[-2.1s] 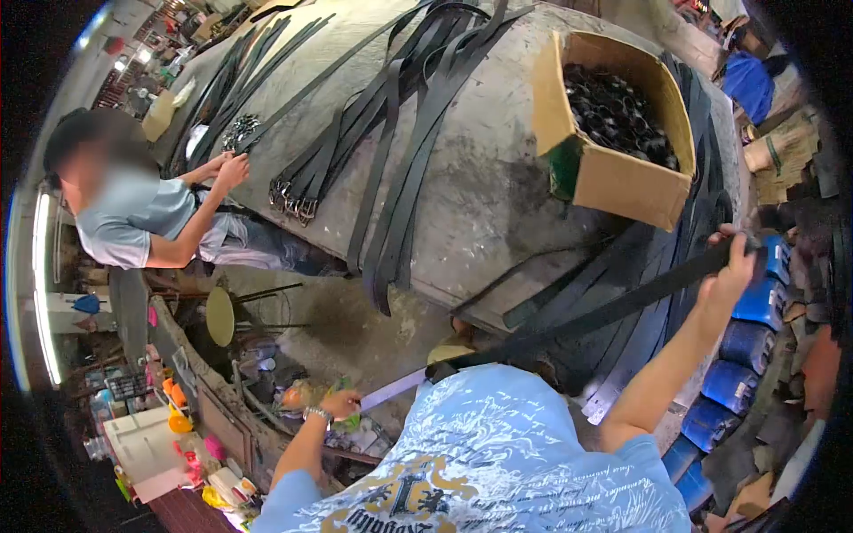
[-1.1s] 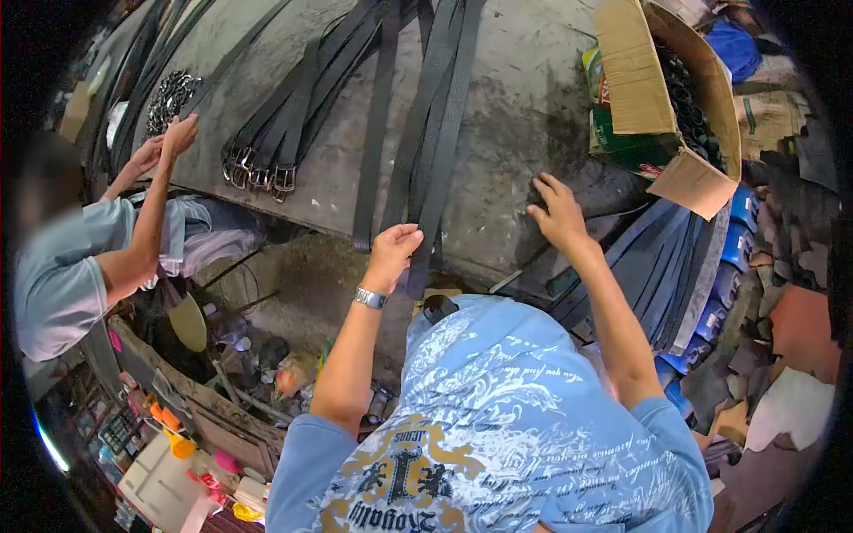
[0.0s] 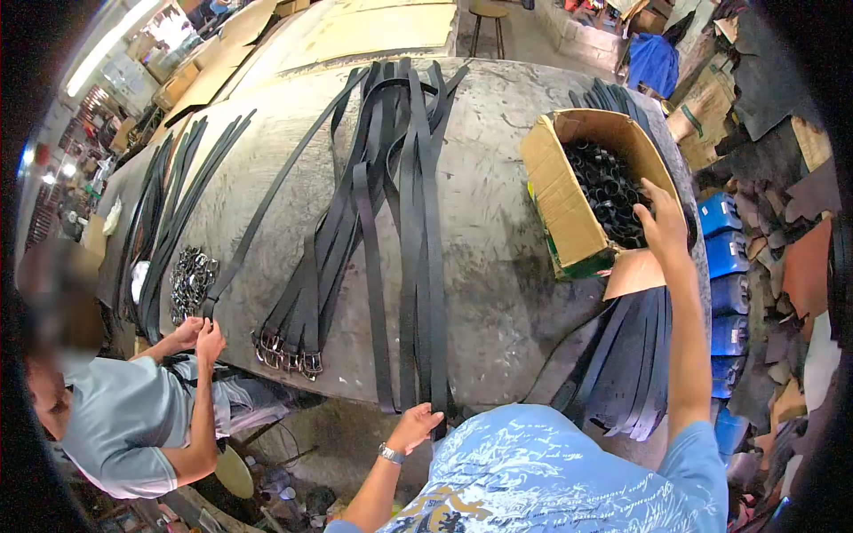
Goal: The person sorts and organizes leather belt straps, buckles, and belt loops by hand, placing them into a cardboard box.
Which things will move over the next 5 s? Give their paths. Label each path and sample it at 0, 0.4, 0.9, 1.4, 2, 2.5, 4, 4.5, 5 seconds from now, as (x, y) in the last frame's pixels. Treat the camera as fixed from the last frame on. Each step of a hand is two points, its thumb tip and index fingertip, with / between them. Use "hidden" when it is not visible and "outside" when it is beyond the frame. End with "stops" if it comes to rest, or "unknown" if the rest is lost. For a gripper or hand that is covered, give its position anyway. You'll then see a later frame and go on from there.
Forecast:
black leather belt strap: (433, 240) (437, 234) (439, 237) (441, 246) (414, 249) (415, 244) (450, 292) stops
small black belt loop: hidden hidden hidden hidden (476, 404) (450, 396) (464, 410) (462, 408) (461, 396)
left hand: (444, 415)/(434, 418) (455, 394)/(456, 394) (452, 403)/(445, 387) (476, 384)/(481, 385) (475, 405)/(482, 389) (446, 398)/(451, 379) (474, 411)/(460, 393) (472, 413)/(461, 386) (467, 406)/(455, 378)
right hand: (640, 207)/(646, 180) (629, 214)/(638, 201) (653, 190)/(659, 163) (482, 390)/(475, 374) (484, 370)/(495, 374) (499, 347)/(500, 346) (469, 378)/(472, 376) (470, 372)/(473, 385) (470, 384)/(471, 390)

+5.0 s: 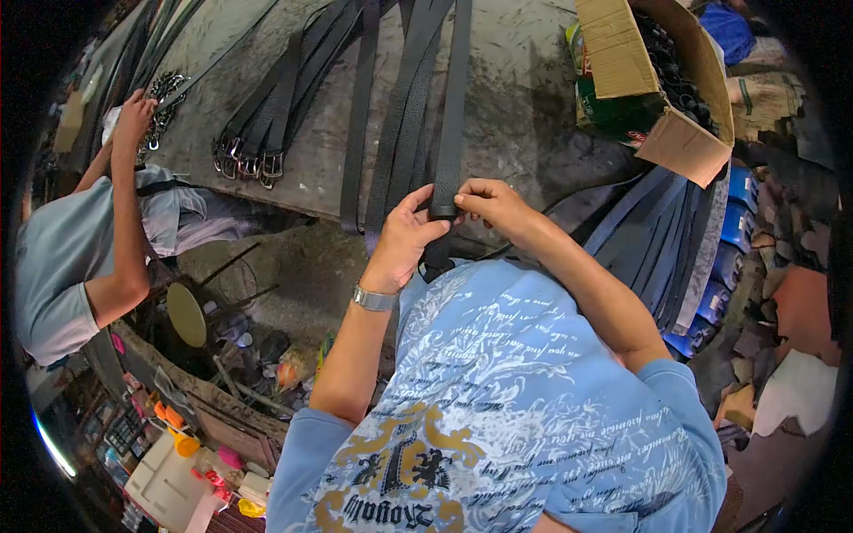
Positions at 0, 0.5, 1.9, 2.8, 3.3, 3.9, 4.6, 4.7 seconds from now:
black leather belt strap: (456, 80) (458, 85) (503, 20) (466, 85) (482, 74) (508, 59) (516, 53) (515, 70)
left hand: (449, 225)/(438, 189) (449, 224)/(440, 188) (486, 229)/(477, 237) (481, 232)/(460, 194) (479, 242)/(471, 201) (504, 260)/(498, 223) (513, 224)/(520, 248) (518, 234)/(523, 247)
right hand: (457, 198)/(456, 208) (458, 199)/(457, 207) (718, 90)/(722, 93) (719, 97)/(722, 95) (699, 111)/(701, 100) (712, 103)/(707, 97) (527, 229)/(518, 216) (525, 236)/(514, 223)

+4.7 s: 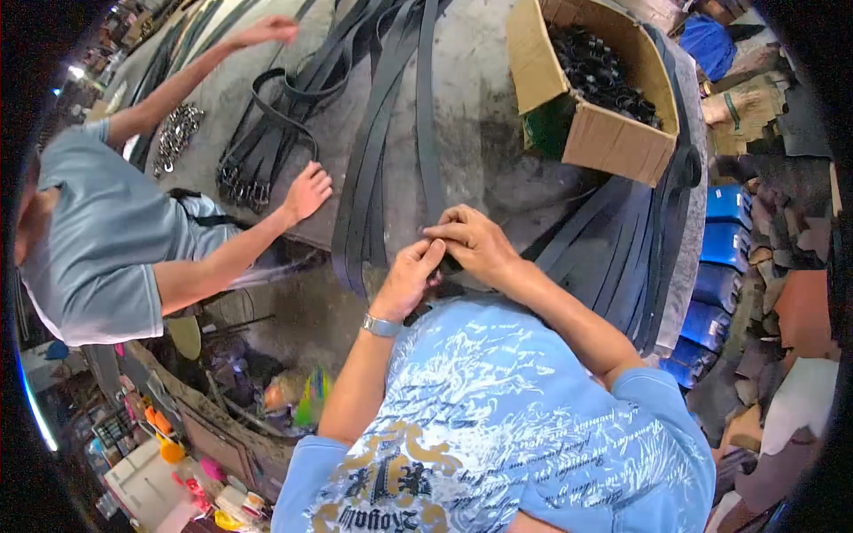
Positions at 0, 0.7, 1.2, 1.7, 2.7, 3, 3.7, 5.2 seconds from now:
black leather belt strap: (425, 100) (422, 126) (426, 127) (428, 128) (427, 141) (429, 141) (424, 85) (461, 146)
small black belt loop: hidden (446, 264) (443, 262) (444, 265) (448, 273) (444, 256) (414, 259) hidden
left hand: (439, 242)/(448, 255) (448, 272)/(448, 269) (444, 260)/(448, 274) (448, 256)/(441, 262) (436, 263)/(441, 259) (432, 252)/(433, 252) (414, 268)/(405, 256) (551, 285)/(543, 278)
right hand: (444, 243)/(434, 232) (450, 232)/(449, 226) (453, 222)/(460, 216) (450, 225)/(458, 216) (447, 236)/(455, 230) (444, 243)/(450, 241) (418, 243)/(424, 249) (620, 311)/(633, 309)

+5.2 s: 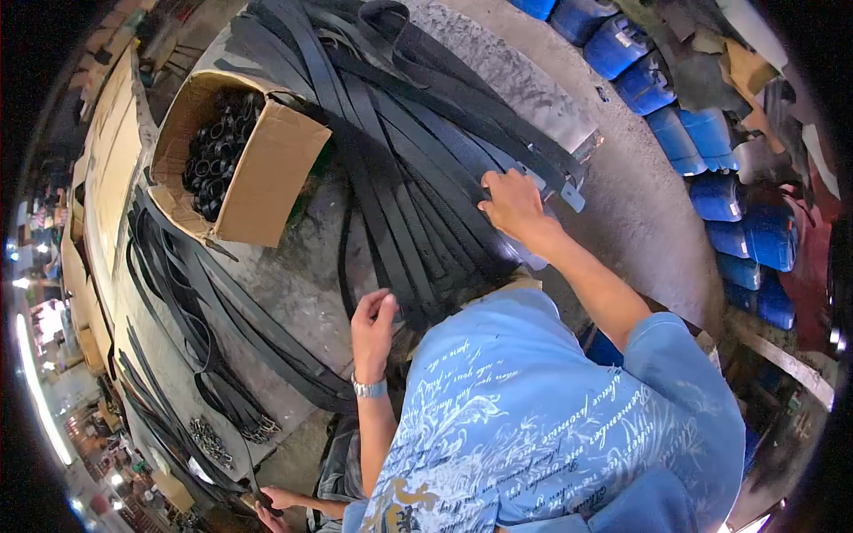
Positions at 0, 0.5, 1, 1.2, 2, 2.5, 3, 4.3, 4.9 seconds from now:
black leather belt strap: hidden (430, 107) (433, 114) (431, 122) (399, 132) (418, 128) (410, 135) (414, 120) (392, 94)
small black belt loop: hidden hidden hidden hidden hidden (452, 243) (437, 241) (438, 196) (433, 204)
left hand: (391, 298)/(389, 293) (409, 279)/(401, 272) (474, 227)/(470, 227) (497, 209)/(491, 211) (447, 229)/(429, 228) (461, 239)/(449, 212) (445, 243)/(426, 228) (445, 210)/(421, 192) (432, 207)/(423, 206)
right hand: (483, 206)/(492, 185) (509, 160)/(517, 141) (502, 156)/(492, 160) (495, 171)/(487, 172) (515, 181)/(521, 166) (452, 207)/(449, 209) (438, 221)/(439, 223) (442, 184)/(446, 194) (435, 190)/(444, 201)

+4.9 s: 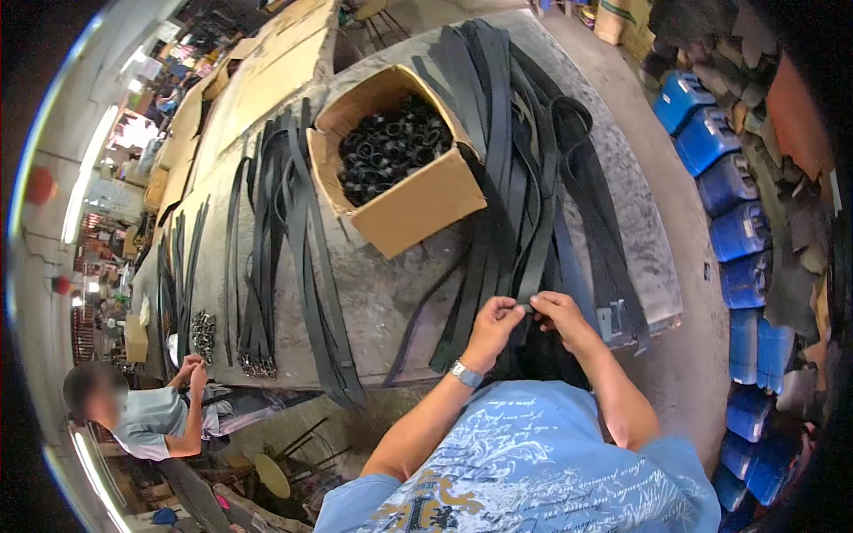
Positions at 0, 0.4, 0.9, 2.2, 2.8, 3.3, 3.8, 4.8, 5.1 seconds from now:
black leather belt strap: (546, 200) (551, 195) (550, 201) (553, 227) (560, 215) (549, 230) (552, 227) stops
small black belt loop: (525, 308) (466, 312) hidden hidden hidden hidden hidden hidden hidden
small black belt loop: hidden hidden hidden hidden (486, 315) (504, 326) (516, 324) (535, 311) (537, 301)
left hand: (524, 310)/(517, 304) (458, 312)/(461, 303) (349, 181)/(353, 179) (356, 146)/(350, 138) (485, 323)/(484, 305) (505, 333)/(500, 321) (518, 327)/(512, 318) (538, 317)/(531, 294) (539, 305)/(537, 296)
right hand: (534, 298)/(535, 311) (539, 295)/(543, 305) (538, 297)/(542, 307) (539, 295)/(544, 303) (556, 279)/(556, 282) (537, 282)/(542, 285) (537, 292)/(543, 298) (551, 283)/(546, 289) (546, 284)/(547, 291)

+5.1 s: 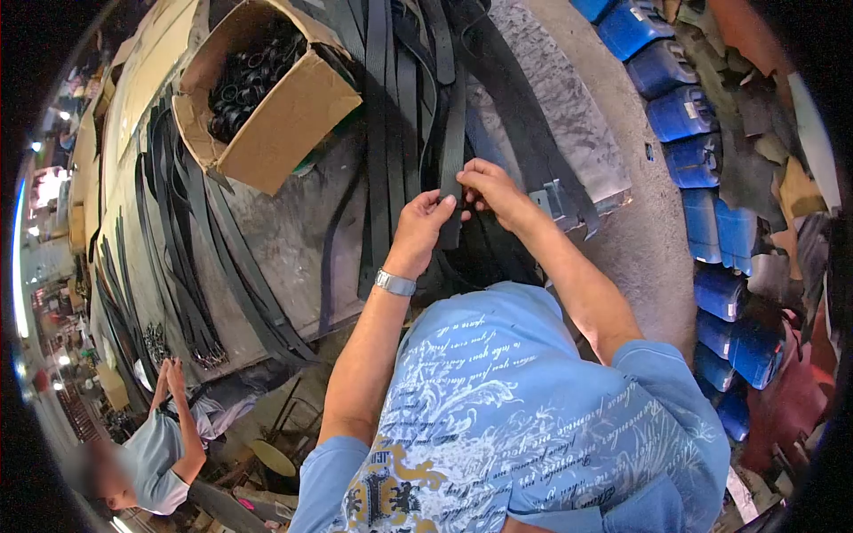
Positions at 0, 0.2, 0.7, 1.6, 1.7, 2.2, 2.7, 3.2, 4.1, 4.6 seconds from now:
black leather belt strap: (456, 107) (447, 114) (396, 147) (348, 238) (345, 238) (302, 238) (295, 269) (293, 275) (276, 273) (277, 276)
small black belt loop: (452, 196) (450, 200) (382, 268) (295, 442) (295, 441) (260, 312) (267, 283) (265, 285) (261, 296) hidden
left hand: (454, 199)/(452, 191) (448, 196)/(446, 190) (384, 285)/(383, 252) (299, 449)/(301, 445) (297, 448)/(297, 444) (267, 320)/(265, 295) (273, 294)/(271, 271) (271, 296)/(270, 274) (268, 300)/(264, 286) (283, 328)/(290, 311)
right hand: (459, 175)/(461, 182) (454, 186)/(458, 193) (389, 189)/(390, 187) (370, 136)/(370, 132) (367, 136)/(367, 132) (309, 282)/(306, 274) (322, 324)/(333, 318) (315, 325)/(327, 320) (291, 303)/(303, 293) (276, 311)/(281, 298)

